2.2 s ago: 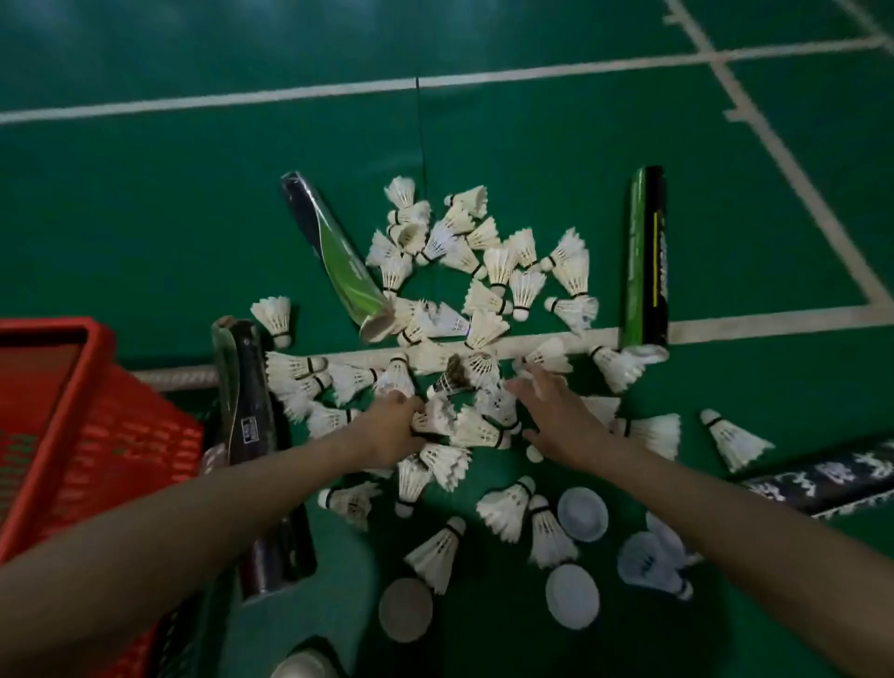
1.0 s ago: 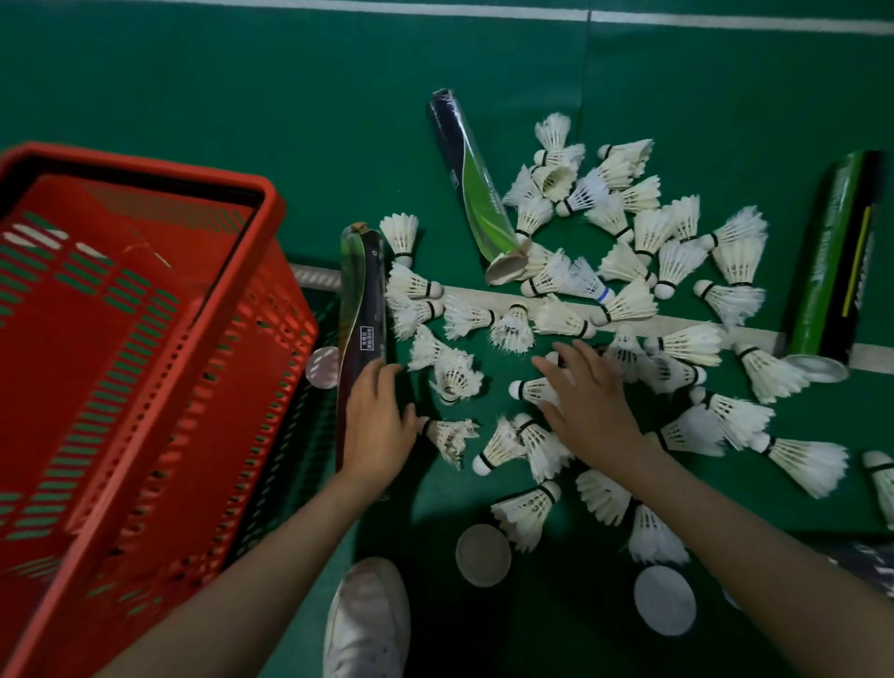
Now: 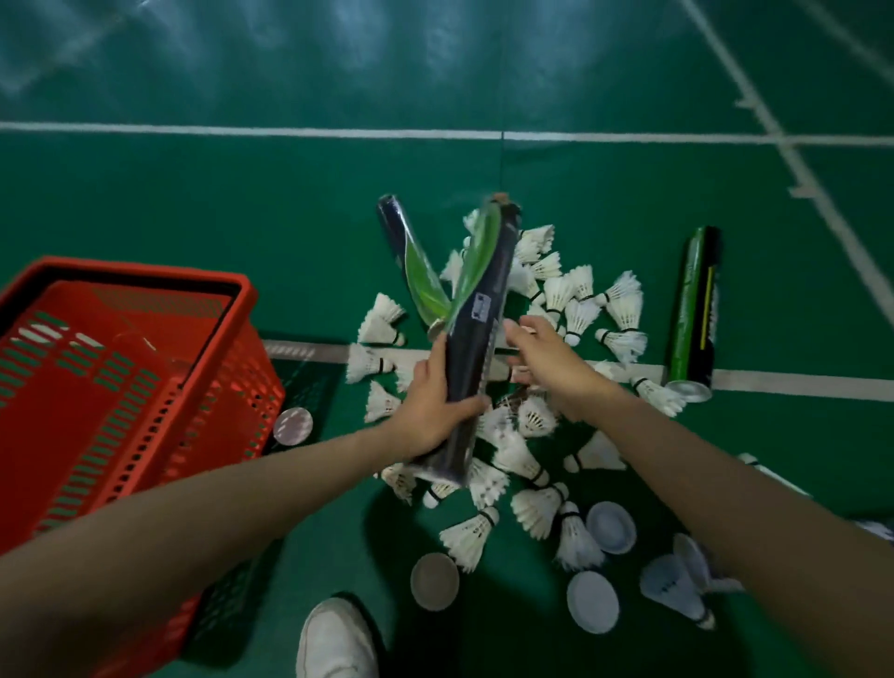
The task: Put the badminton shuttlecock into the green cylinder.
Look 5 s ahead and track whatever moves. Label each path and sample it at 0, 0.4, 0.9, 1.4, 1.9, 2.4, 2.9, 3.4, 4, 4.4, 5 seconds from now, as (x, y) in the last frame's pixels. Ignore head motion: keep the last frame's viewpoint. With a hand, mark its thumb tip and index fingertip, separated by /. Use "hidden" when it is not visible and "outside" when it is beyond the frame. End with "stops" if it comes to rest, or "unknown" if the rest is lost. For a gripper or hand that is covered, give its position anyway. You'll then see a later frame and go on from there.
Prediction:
green and black shuttlecock tube: (472, 340) (548, 380) (421, 439) (380, 477) (367, 479) (367, 455) (374, 467) (343, 496) (347, 490) (375, 475) (346, 504)
dark feathered shuttlecock: hidden hidden hidden (503, 402) (510, 380) (523, 376) (513, 400) hidden hidden hidden hidden
white feather shuttlecock: (486, 428) (486, 428) (486, 428) (486, 428) (486, 428) (486, 428) (491, 421) (497, 413) (512, 394) (505, 399) hidden
left hand: (490, 392)/(441, 329) (455, 496)/(471, 387) (517, 415)/(506, 317) (454, 433)/(436, 366) (439, 442)/(429, 365) (435, 457)/(440, 371) (444, 469)/(445, 390) (417, 485)/(408, 405) (418, 482)/(411, 405) (439, 485)/(440, 402) (419, 495)/(418, 416)
right hand: (504, 319)/(509, 322) (581, 299)/(681, 307) (577, 318)/(572, 331) (513, 401)/(517, 375) (533, 370)/(522, 373) (538, 375)/(530, 361) (530, 396)/(507, 387) (503, 427)/(491, 392) (519, 391)/(518, 388) (513, 411)/(500, 408) (519, 466)/(513, 443)

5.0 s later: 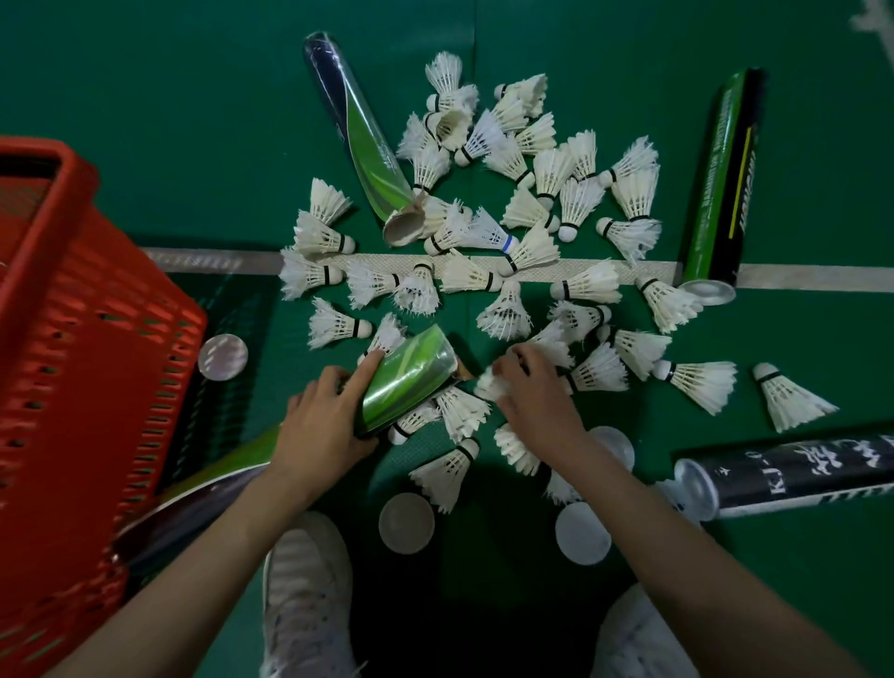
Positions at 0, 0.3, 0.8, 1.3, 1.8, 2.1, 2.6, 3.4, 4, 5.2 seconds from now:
green and black shuttlecock tube: (291, 454) (301, 446) (317, 438) (283, 461) (303, 425) (337, 419) (314, 458) (316, 447) (354, 445) (332, 458)
white feather shuttlecock: (493, 383) (508, 330) (480, 345) hidden hidden hidden hidden hidden hidden hidden
white feather shuttlecock: (461, 411) (461, 411) (461, 411) (460, 407) (536, 320) (525, 322) hidden hidden hidden hidden
white feather shuttlecock: (517, 446) (517, 446) (517, 446) (517, 446) (517, 446) (517, 446) (517, 446) (546, 362) (540, 373) hidden
white feather shuttlecock: (562, 486) (562, 486) (562, 486) (562, 486) (562, 486) (562, 486) (562, 486) (562, 486) (562, 486) (537, 417)
left hand: (382, 436)/(374, 343) (390, 434)/(382, 341) (406, 438)/(400, 345) (377, 434)/(364, 347) (394, 418)/(389, 315) (430, 425)/(436, 317) (419, 449)/(421, 347) (409, 442)/(412, 350) (438, 455)/(457, 361) (418, 470)/(429, 373)
right hand: (503, 394)/(496, 367) (522, 319)/(529, 327) (489, 342)/(471, 325) (463, 406)/(464, 385) (559, 328)/(554, 306) (535, 326)/(535, 292) (542, 363)/(541, 365) (559, 310)/(539, 335) (542, 333)/(505, 356) (522, 363)/(508, 378)

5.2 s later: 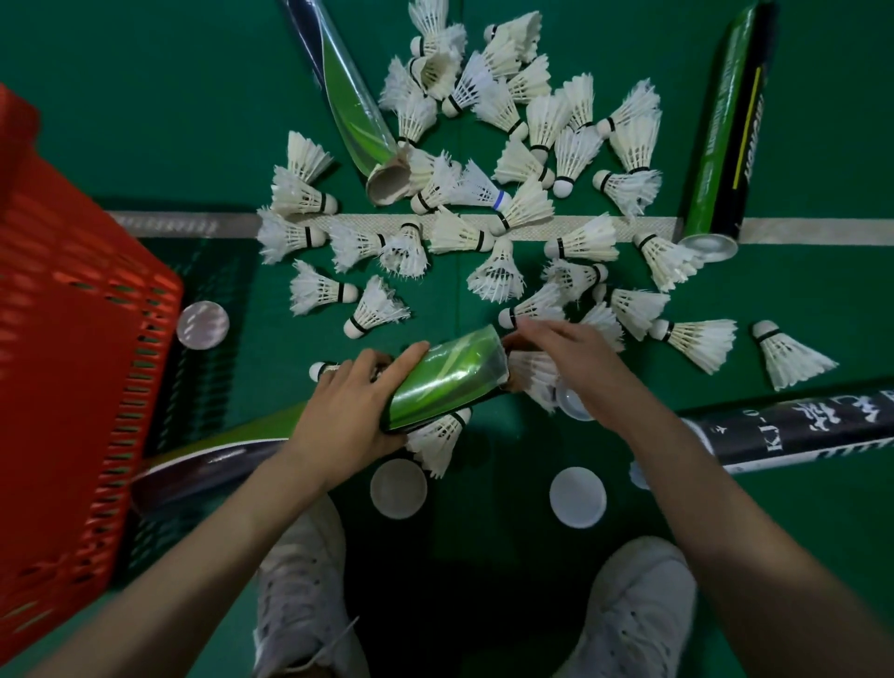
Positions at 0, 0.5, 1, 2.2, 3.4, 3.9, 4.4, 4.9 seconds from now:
green and black shuttlecock tube: (321, 424) (334, 413) (316, 422) (315, 398) (307, 399) (313, 413) (254, 443) (250, 449)
white feather shuttlecock: (496, 273) (496, 273) (496, 273) (496, 273) (510, 302) (508, 321) hidden hidden
white feather shuttlecock: (413, 384) (413, 384) (413, 384) (413, 384) (413, 384) (413, 384) (413, 384) (440, 355)
left hand: (410, 435)/(420, 335) (416, 428)/(434, 331) (419, 410)/(421, 315) (419, 387)/(412, 289) (407, 387)/(399, 287) (413, 406)/(412, 305) (360, 406)/(330, 310) (349, 418)/(318, 319)
right hand: (517, 322)/(503, 338) (529, 264)/(491, 267) (528, 323)/(530, 312) (494, 286)/(488, 261) (523, 270)/(509, 265) (524, 264)/(479, 258) (442, 330)/(446, 331) (445, 350)/(455, 346)

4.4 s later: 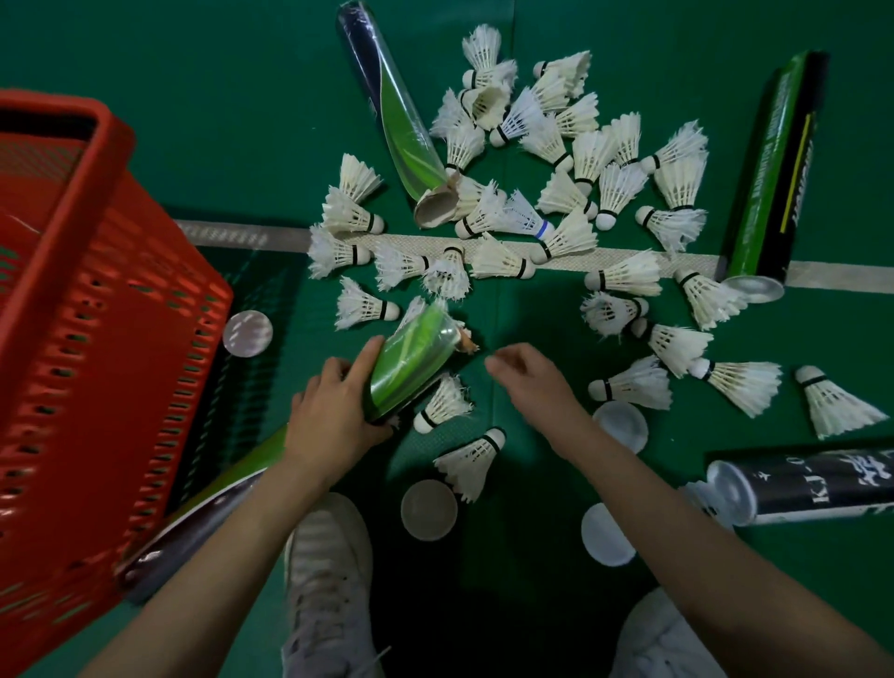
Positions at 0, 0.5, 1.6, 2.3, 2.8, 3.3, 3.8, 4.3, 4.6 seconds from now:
green and black shuttlecock tube: (293, 454) (289, 460) (363, 435) (316, 456) (335, 442) (368, 420) (393, 374) (391, 361) (390, 367)
white feather shuttlecock: (444, 404) (478, 379) (560, 357) hidden hidden hidden hidden hidden hidden
white feather shuttlecock: (469, 464) (469, 464) (469, 464) (464, 480) (595, 338) (562, 327) hidden hidden hidden
white feather shuttlecock: (613, 313) (613, 313) (613, 313) (613, 313) (613, 313) (613, 313) (623, 305) (632, 297) (636, 293)
white feather shuttlecock: (627, 274) (627, 274) (627, 274) (627, 274) (627, 274) (627, 274) (632, 267) (618, 256) (614, 252)
left hand: (397, 424)/(375, 328) (385, 435)/(362, 336) (457, 429)/(466, 332) (409, 435)/(406, 339) (425, 435)/(424, 336) (452, 429)/(452, 329) (478, 372)/(483, 277) (483, 357)/(488, 266) (482, 363)/(485, 271)
right hand: (483, 355)/(484, 355) (482, 374)/(491, 370) (574, 339)/(532, 332) (483, 469)/(433, 453) (594, 324)/(619, 304) (599, 293)/(558, 272) (593, 276)/(595, 260) (630, 285)/(651, 237) (647, 294)/(660, 226)

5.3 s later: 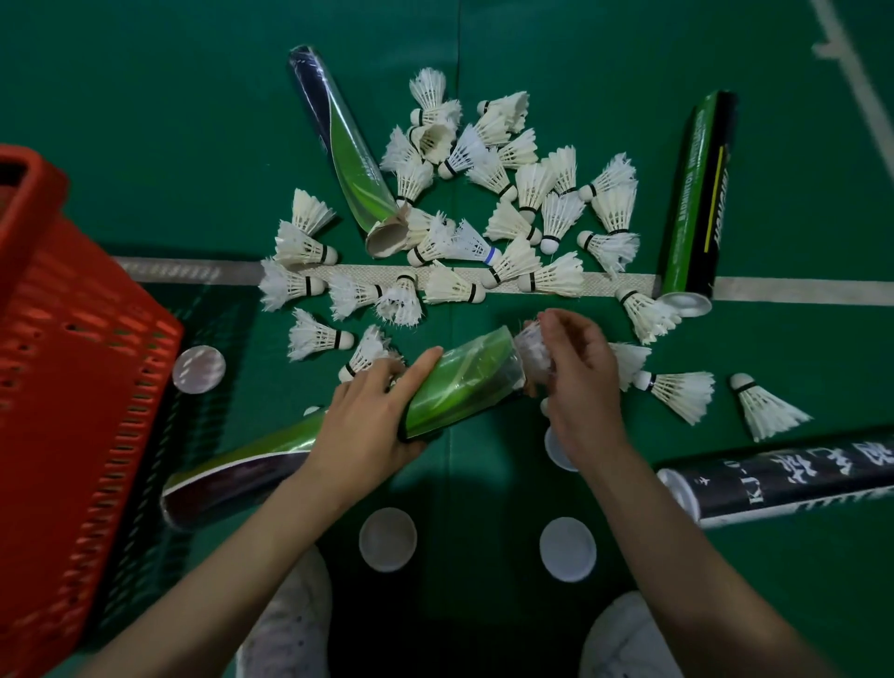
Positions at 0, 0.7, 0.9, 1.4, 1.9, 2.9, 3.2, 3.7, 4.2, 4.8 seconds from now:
green and black shuttlecock tube: (342, 429) (340, 407) (326, 410) (322, 413) (334, 433) (305, 425) (298, 413) (306, 431) (322, 449) (321, 442)
white feather shuttlecock: (534, 351) (509, 314) hidden hidden hidden hidden hidden hidden hidden hidden
white feather shuttlecock: (553, 277) (553, 277) (554, 275) (550, 306) (521, 333) hidden hidden hidden hidden hidden
white feather shuttlecock: (453, 285) (453, 285) (453, 285) (453, 285) (453, 285) (441, 282) (454, 300) (508, 278) (491, 331) (478, 317)
left hand: (428, 441)/(435, 340) (430, 403)/(433, 307) (421, 399)/(426, 308) (416, 404)/(417, 311) (424, 438)/(425, 338) (394, 399)/(365, 303) (385, 387)/(355, 294) (400, 415)/(380, 313) (423, 439)/(413, 332) (417, 428)/(403, 324)
right hand: (545, 318)/(539, 314) (544, 294)/(535, 291) (555, 290)/(557, 278) (569, 301)/(580, 298) (538, 322)/(524, 308) (466, 320)/(437, 266) (457, 317)/(453, 285) (521, 268)/(526, 279) (501, 313)/(475, 333) (495, 307)/(479, 325)

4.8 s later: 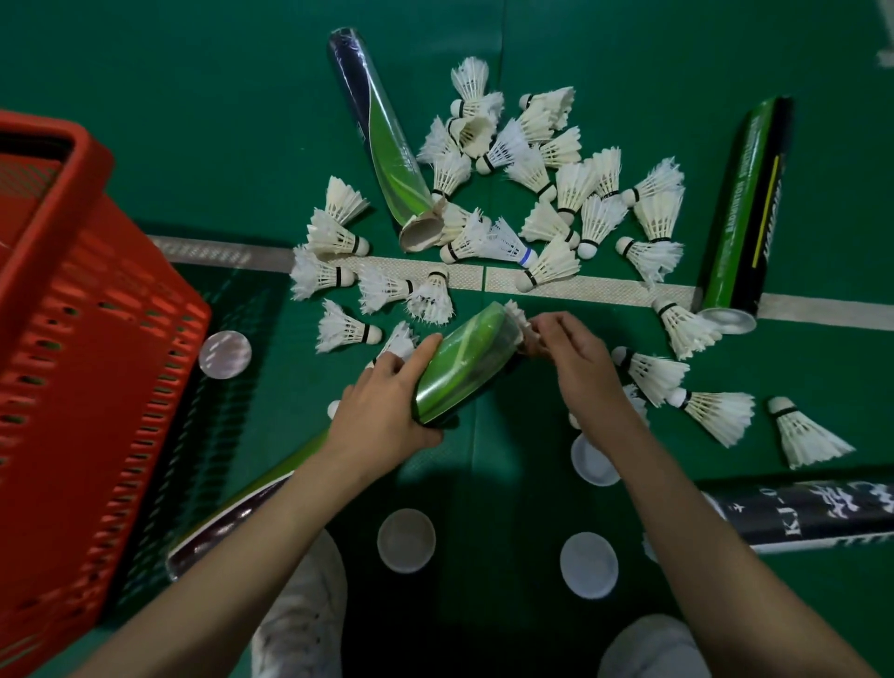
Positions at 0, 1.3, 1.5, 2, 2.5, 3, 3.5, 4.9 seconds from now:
green and black shuttlecock tube: (349, 440) (335, 501) (336, 505) (355, 494) (371, 470) (370, 461) (330, 470) (265, 458)
translucent round tube lid: (595, 460) (595, 460) (595, 464) (585, 403) (559, 389) (547, 366) (524, 366) (411, 321)
white feather shuttlecock: (520, 324) (478, 322) stops
left hand: (446, 432)/(438, 324) (440, 490)/(462, 393) (447, 498)/(476, 405) (453, 490)/(473, 390) (457, 477)/(469, 370) (454, 464)/(459, 357) (441, 456)/(443, 351) (370, 433)/(336, 333)
right hand: (537, 315)/(517, 332) (581, 449)/(591, 426) (574, 493)/(600, 449) (593, 406)/(578, 394) (577, 391)/(552, 373) (574, 380)/(547, 361) (514, 374)/(506, 366) (423, 337)/(413, 337)

